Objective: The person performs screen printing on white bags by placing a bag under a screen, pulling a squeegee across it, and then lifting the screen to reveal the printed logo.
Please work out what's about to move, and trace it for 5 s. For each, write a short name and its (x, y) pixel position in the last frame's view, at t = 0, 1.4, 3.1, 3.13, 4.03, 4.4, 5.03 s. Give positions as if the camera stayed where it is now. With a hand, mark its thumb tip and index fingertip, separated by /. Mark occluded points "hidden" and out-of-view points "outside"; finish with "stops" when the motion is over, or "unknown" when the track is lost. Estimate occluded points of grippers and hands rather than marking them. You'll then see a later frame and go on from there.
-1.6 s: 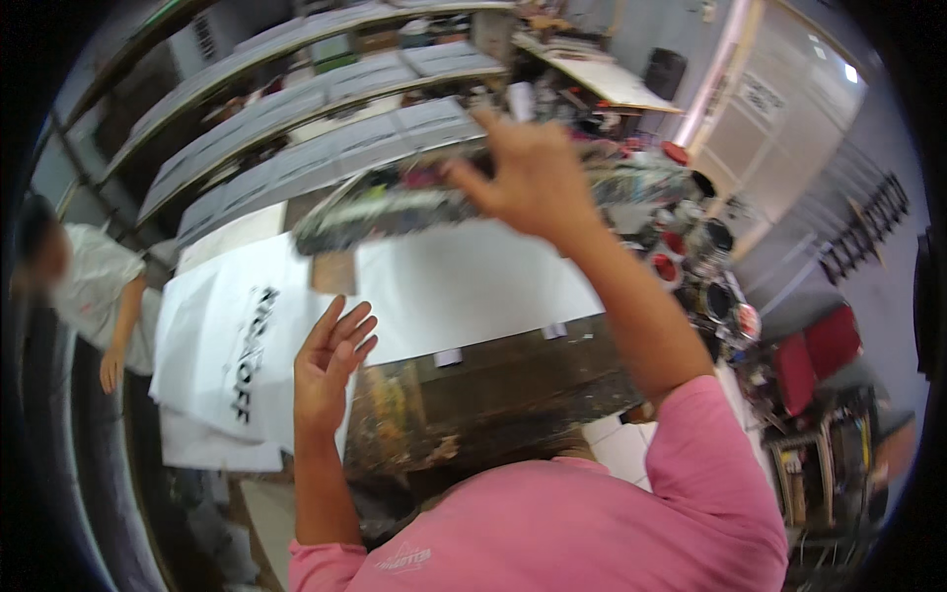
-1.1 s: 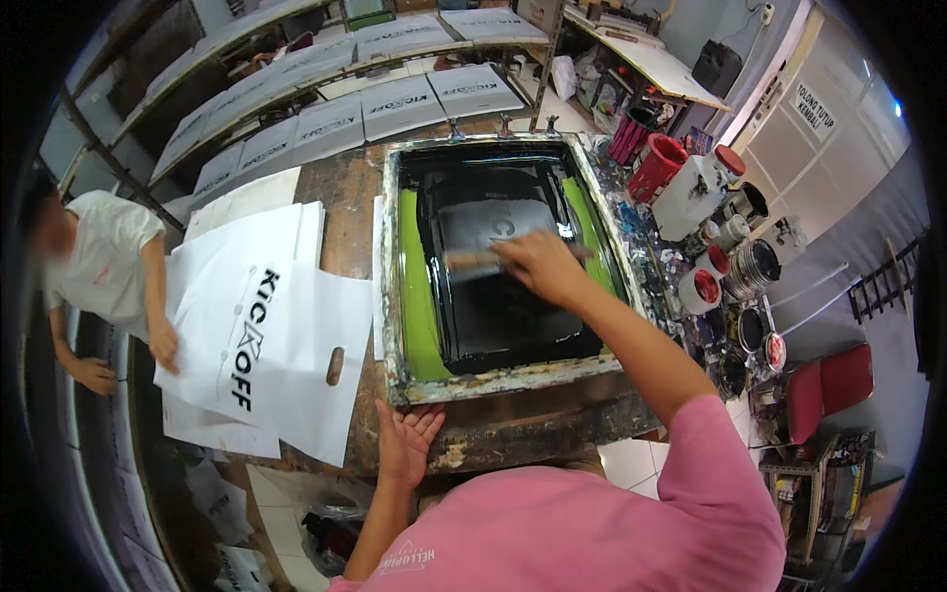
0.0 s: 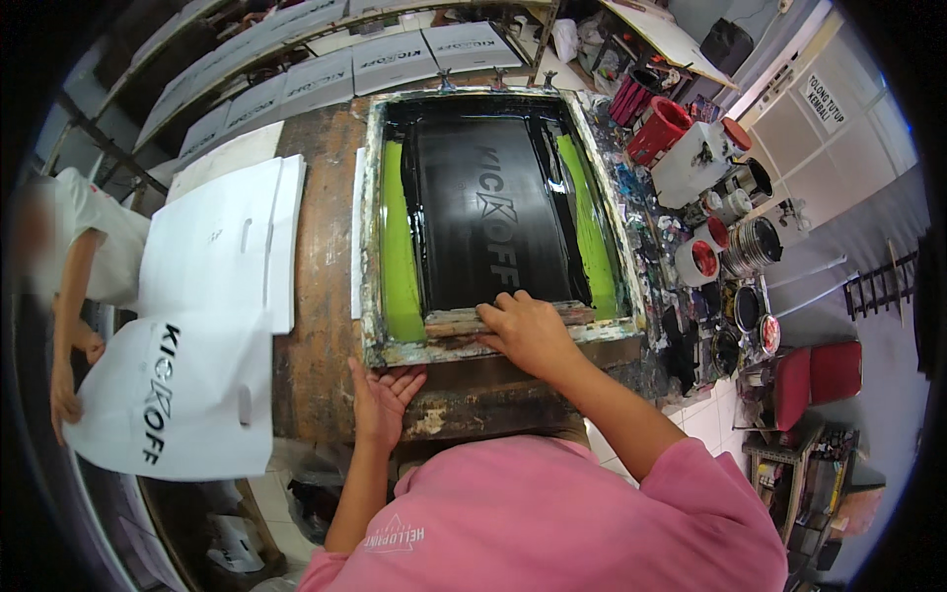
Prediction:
screen printing frame: (496, 222) (447, 33) (492, 215) (491, 214) (500, 211) (506, 171) (473, 30)
wooden squeegee: (507, 317) outside (494, 243) (492, 230) (520, 315) (521, 157) outside
white plastic bag: hidden (478, 198) (228, 297) stops
white plastic bag: hidden (486, 275) (486, 275) (486, 275) (486, 275) (486, 275) (487, 213)
left hand: (346, 359)/(386, 355) (401, 240)/(378, 215) (356, 367)/(397, 364) (356, 368)/(396, 364) (356, 356)/(398, 342) (409, 324)/(386, 271) (429, 270)/(393, 235)
right hand: (482, 333)/(487, 306) outside (472, 264)/(475, 236) (469, 249)/(473, 224) (491, 333)/(501, 307) (479, 175)/(521, 149) outside/(527, 1)

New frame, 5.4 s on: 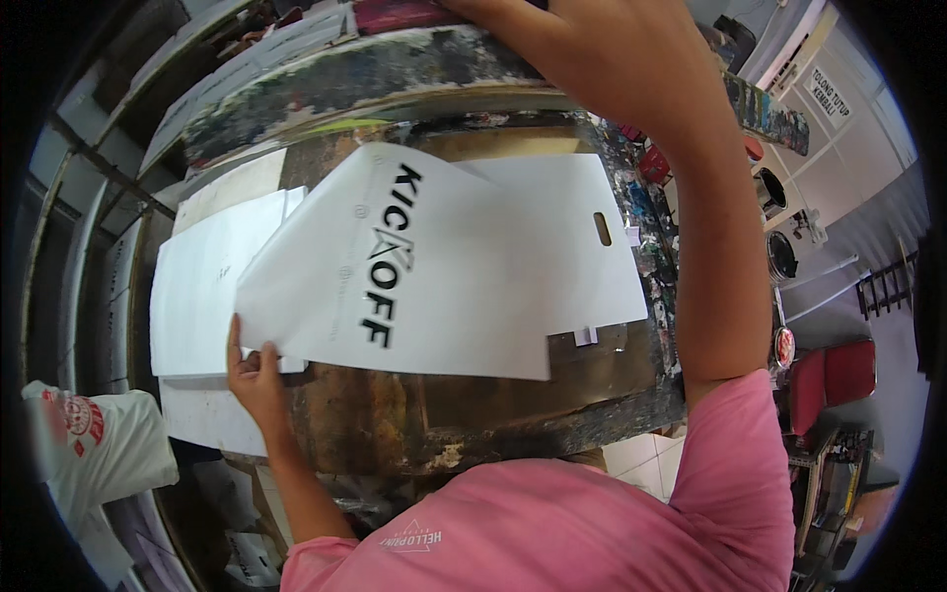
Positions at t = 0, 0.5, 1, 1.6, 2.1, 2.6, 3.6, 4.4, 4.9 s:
screen printing frame: (488, 71) (505, 121) (499, 253) (496, 253) (501, 254) (505, 260) (476, 74) (494, 161) (510, 253)
wooden squeegee: (496, 12) (528, 53) (531, 296) (476, 170) (523, 349) (535, 334) (468, 17) (503, 100) (538, 331)
white plastic bag: (397, 269) (258, 336) (258, 350) (258, 350) (258, 350) (258, 350) hidden hidden hidden
white plastic bag: (577, 244) (577, 244) hidden hidden hidden hidden (504, 228) (258, 306) (262, 305)
left hand: (267, 346)/(235, 316) (177, 351)/(147, 336) (339, 400)/(399, 373) (352, 402)/(407, 393) (355, 394)/(403, 377) (336, 393)/(389, 376) (404, 280)/(377, 248) (157, 355)/(145, 334) (341, 394)/(402, 367)
right hand: outside/(534, 39) (452, 32)/(537, 69) (522, 308)/(510, 282) (445, 184)/(460, 165) (492, 364)/(501, 338) (497, 349)/(515, 323) (430, 3)/(540, 58) (456, 102)/(526, 83) (507, 353)/(521, 324)

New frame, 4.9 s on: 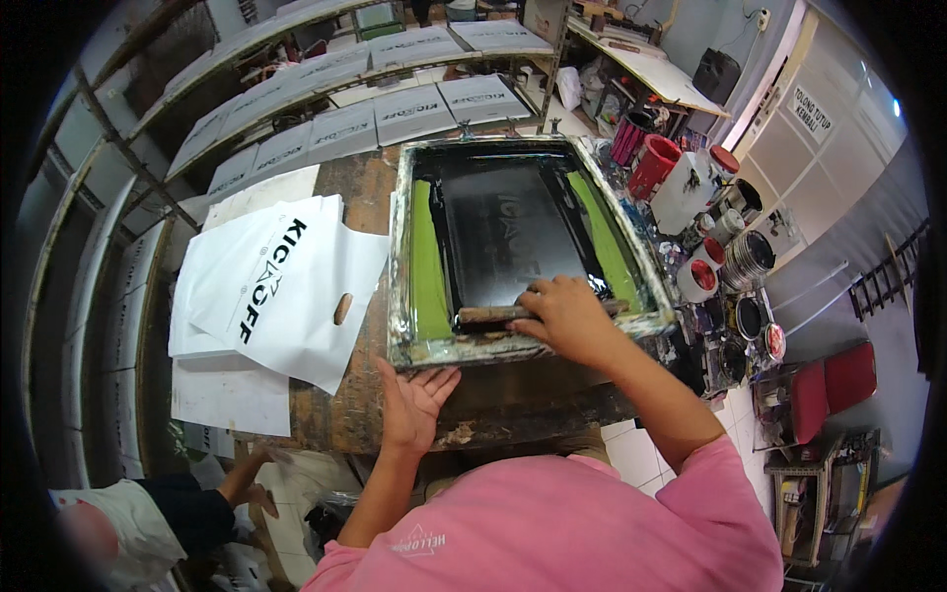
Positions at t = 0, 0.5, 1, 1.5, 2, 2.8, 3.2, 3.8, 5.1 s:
screen printing frame: (518, 244) (509, 260) (500, 257) (519, 249) (532, 189) (541, 121) (540, 120) (523, 137) (506, 253)
wooden squeegee: (542, 311) (514, 278) (493, 193) (536, 333) (532, 174) (531, 84) (533, 84) (538, 101) (505, 226)
white plastic bag: (511, 263) (511, 263) (511, 263) (511, 263) (511, 263) (511, 263) (524, 227) (403, 266) (292, 283)
left hand: (367, 359)/(421, 350) (379, 387)/(420, 384) (377, 386)/(414, 382) (376, 376)/(419, 365) (454, 332)/(409, 301) (469, 349)/(415, 318) (429, 278)/(426, 254) (256, 320)/(255, 300) (381, 376)/(431, 376)
right hand: (516, 329)/(527, 306) (493, 296)/(498, 275) (466, 206)/(479, 196) (510, 347)/(522, 327) (504, 187)/(536, 171) (492, 85)/(527, 75) (492, 79)/(521, 77) (498, 100)/(536, 97) (496, 237)/(488, 219)

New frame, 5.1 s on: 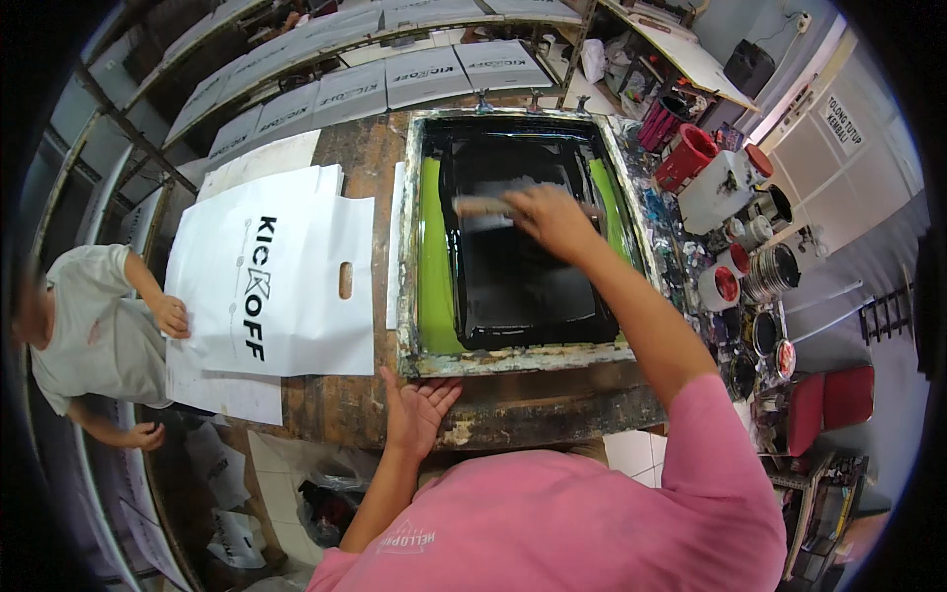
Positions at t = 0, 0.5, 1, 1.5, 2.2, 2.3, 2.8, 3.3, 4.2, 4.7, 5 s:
screen printing frame: (525, 240) (520, 243) (529, 241) (540, 232) (536, 112) (543, 80) (576, 119) (566, 138) (533, 237) (516, 238) (516, 236)
wooden squeegee: (527, 209) (517, 169) (540, 333) (559, 288) (555, 58) (562, 33) (578, 72) (577, 103) (539, 317) (516, 161) (539, 265)
white plastic bag: (620, 261) (620, 261) (620, 261) (620, 261) (620, 261) (526, 211) (412, 243) (265, 293) (121, 375) stops
left hand: (380, 367)/(433, 364) (372, 375)/(434, 374) (377, 367)/(434, 362) (347, 362)/(414, 334) (478, 303)/(441, 271) (464, 266)/(452, 238) (260, 290)/(257, 267) (173, 324)/(162, 315) (385, 372)/(439, 372) (394, 380)/(441, 376) (400, 372)/(446, 362)
right hand: (515, 221)/(509, 199) (492, 178)/(503, 164) (518, 343)/(523, 316) (531, 305)/(552, 281) (562, 59)/(582, 45) (564, 40)/(585, 33) (554, 66)/(594, 77) (552, 106)/(583, 94) (516, 337)/(520, 306) (491, 171)/(505, 158) (516, 272)/(533, 258)

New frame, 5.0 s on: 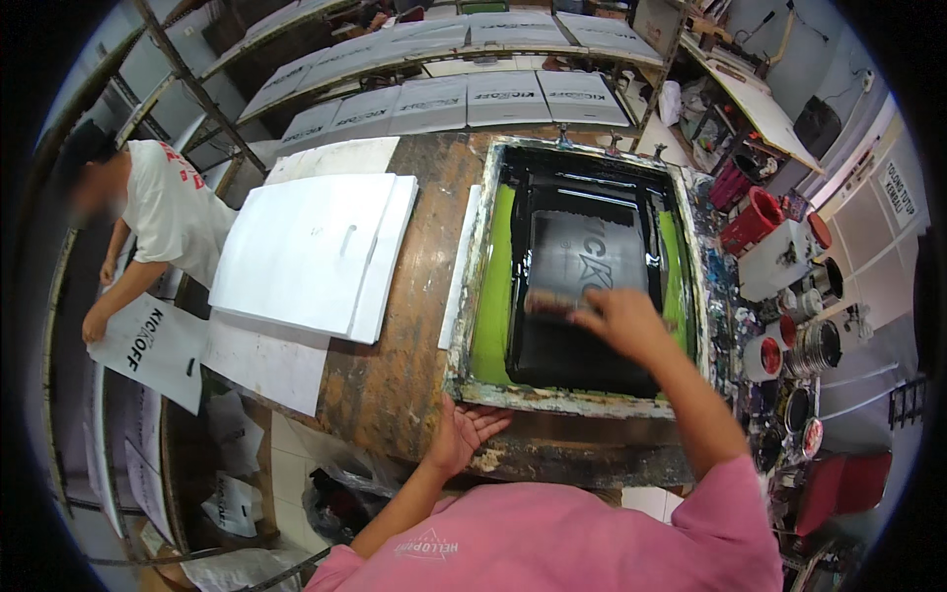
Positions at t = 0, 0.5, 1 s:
screen printing frame: (577, 278) (632, 278) (640, 205)
wooden squeegee: (595, 311) (645, 288) (659, 149)
left hand: (441, 391)/(487, 388) (401, 367)/(485, 322) (525, 375)/(480, 326)
right hand: (572, 314)/(590, 303) (613, 296)/(643, 267) (639, 144)/(679, 146)

